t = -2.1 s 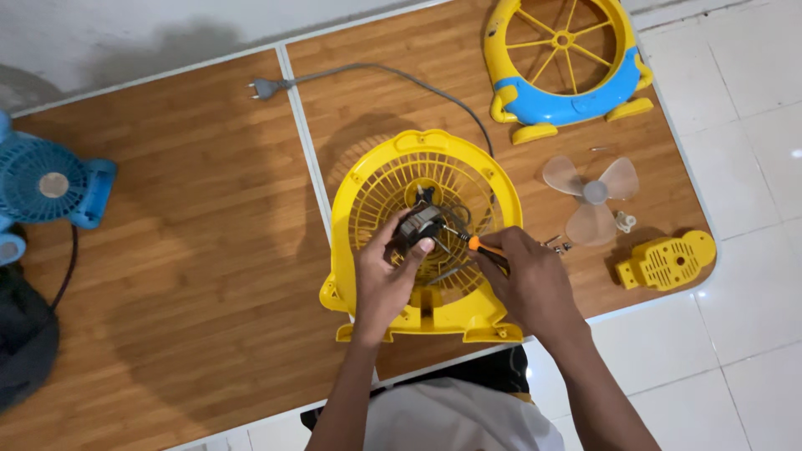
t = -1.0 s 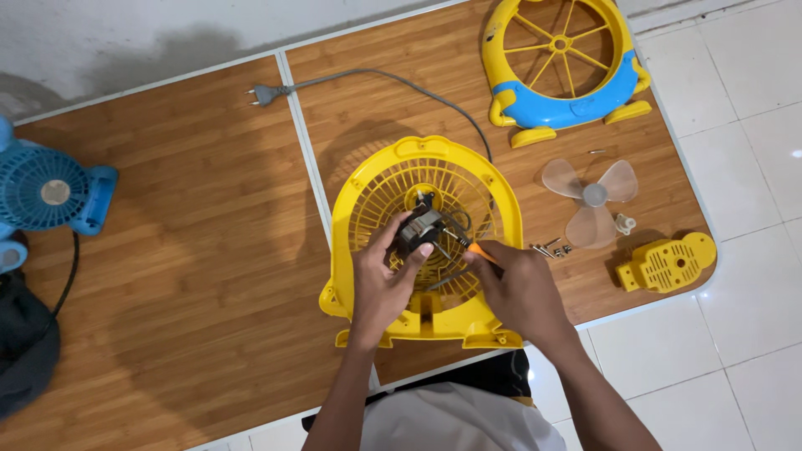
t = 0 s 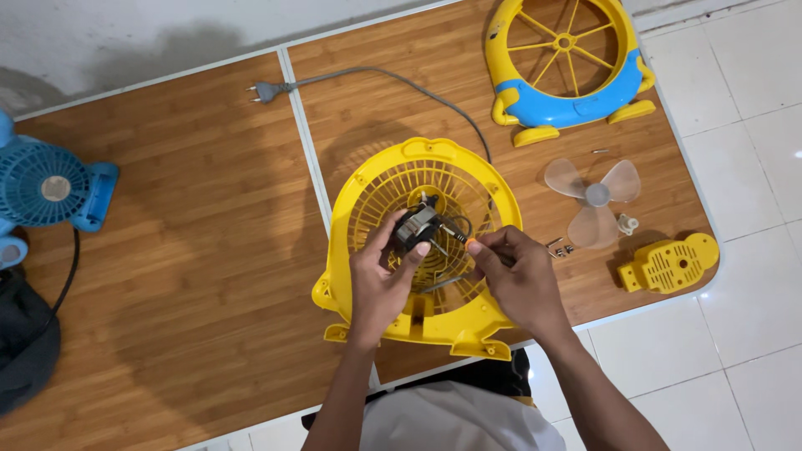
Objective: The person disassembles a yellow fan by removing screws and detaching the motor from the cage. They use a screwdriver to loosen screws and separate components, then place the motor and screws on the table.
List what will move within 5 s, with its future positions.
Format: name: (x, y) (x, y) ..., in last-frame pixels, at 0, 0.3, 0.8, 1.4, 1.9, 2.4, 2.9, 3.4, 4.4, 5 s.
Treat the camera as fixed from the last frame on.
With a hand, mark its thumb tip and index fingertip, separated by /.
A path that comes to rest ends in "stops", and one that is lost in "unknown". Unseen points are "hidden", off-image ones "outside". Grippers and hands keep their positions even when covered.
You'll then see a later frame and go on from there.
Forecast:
right hand: (470, 247)/(476, 251) (466, 254)/(476, 240) (466, 249)/(469, 268) (458, 252)/(467, 235) (460, 254)/(471, 237) (462, 252)/(472, 244) (460, 256)/(469, 243) (461, 247)/(466, 248) (462, 244)/(469, 251) (463, 249)/(471, 234)

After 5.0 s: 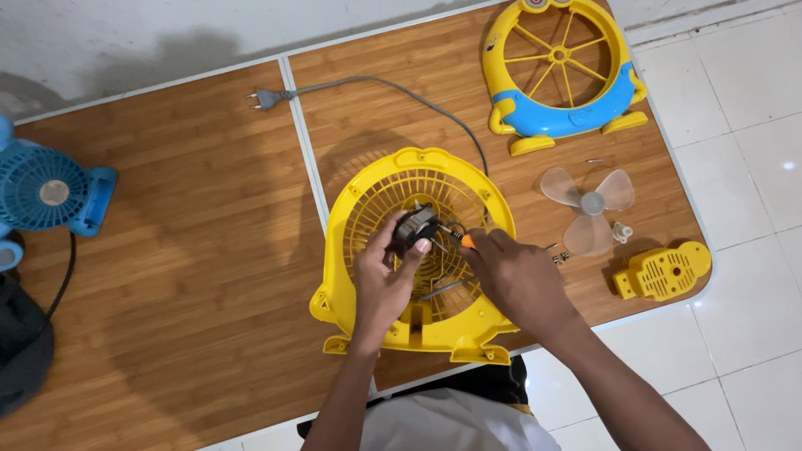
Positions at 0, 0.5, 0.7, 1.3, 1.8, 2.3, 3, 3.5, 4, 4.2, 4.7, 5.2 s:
orange and black screwdriver: (466, 241) (471, 239) (462, 236) (462, 239) (464, 242) (471, 241) (471, 242) (467, 238) (487, 232) (474, 238) (451, 233) (459, 231)
metal fan motor: (416, 228) (419, 226) (413, 225) (414, 229) (413, 227) (418, 228) (421, 228) (424, 228) (419, 231) (417, 235) (422, 251) (422, 251)
left hand: (427, 242)/(407, 210) (428, 241)/(410, 210) (424, 238)/(408, 211) (422, 244)/(405, 212) (423, 243)/(404, 211) (427, 243)/(407, 209) (432, 241)/(413, 210) (436, 245)/(414, 211) (417, 237)/(408, 211) (407, 233)/(405, 213) (410, 241)/(414, 233) (410, 241)/(418, 232)
right hand: (465, 255)/(473, 240) (465, 249)/(473, 242) (463, 254)/(471, 240) (464, 244)/(474, 249) (465, 257)/(474, 246) (467, 250)/(477, 264) (464, 248)/(473, 248) (472, 239)/(473, 257) (481, 241)/(489, 240) (470, 250)/(472, 237) (438, 243)/(436, 243) (452, 235)/(452, 220)

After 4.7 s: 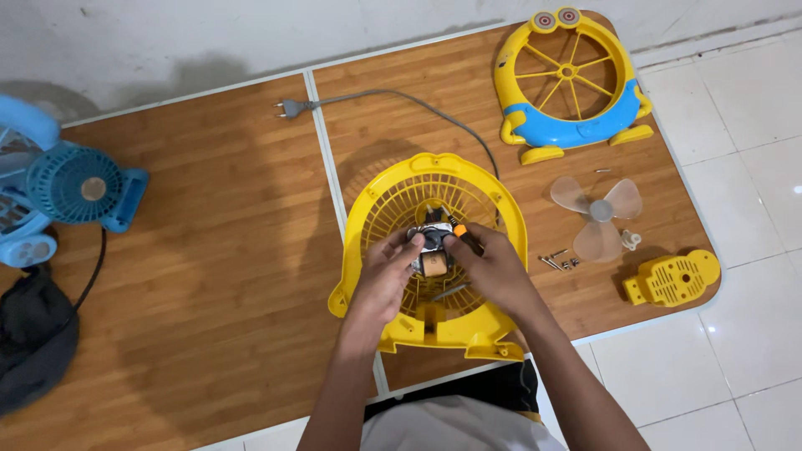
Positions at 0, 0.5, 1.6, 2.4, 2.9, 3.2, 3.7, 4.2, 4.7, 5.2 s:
orange and black screwdriver: (460, 231) (468, 228) (468, 246) (466, 247) (465, 249) (460, 247) (459, 244) (469, 246) (471, 245) (491, 233)
metal fan motor: (432, 248) (431, 249) (420, 242) (420, 243) (420, 243) (419, 239) (420, 238) (422, 235) (424, 231) (424, 242)
left hand: (420, 239)/(424, 233) (421, 238)/(427, 232) (416, 233)/(414, 218) (417, 233)/(415, 222) (419, 234)/(417, 224) (423, 240)/(413, 219) (429, 245)/(410, 218) (431, 246)/(411, 216) (430, 235)/(415, 212) (422, 233)/(421, 221)
right hand: (447, 239)/(446, 240) (461, 230)/(461, 219) (459, 256)/(476, 238) (458, 258)/(473, 240) (457, 259)/(471, 243) (455, 258)/(466, 248) (460, 246)/(469, 244) (474, 238)/(478, 257) (477, 247)/(477, 265) (481, 235)/(485, 233)

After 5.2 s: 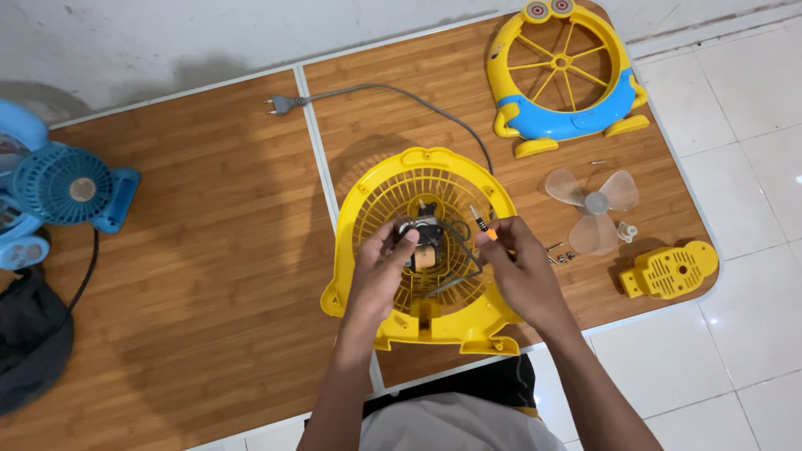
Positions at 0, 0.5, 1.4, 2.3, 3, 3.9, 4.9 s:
orange and black screwdriver: (489, 232) (457, 230) (452, 237) (449, 239) (476, 228) (593, 238) (559, 241)
metal fan motor: (421, 242) (431, 257) (430, 256) (425, 257) (425, 253) stops
left hand: (418, 232)/(418, 220) (434, 244)/(430, 223) (415, 259)/(426, 227) (405, 257)/(418, 231) (404, 254)/(419, 224) (542, 242)/(540, 216) (540, 237)/(538, 220)
right hand: (478, 233)/(482, 232) (455, 252)/(462, 234) (448, 255)/(459, 240) (446, 252)/(457, 241) (463, 238)/(480, 233) (576, 242)/(579, 241) (556, 248)/(558, 237)

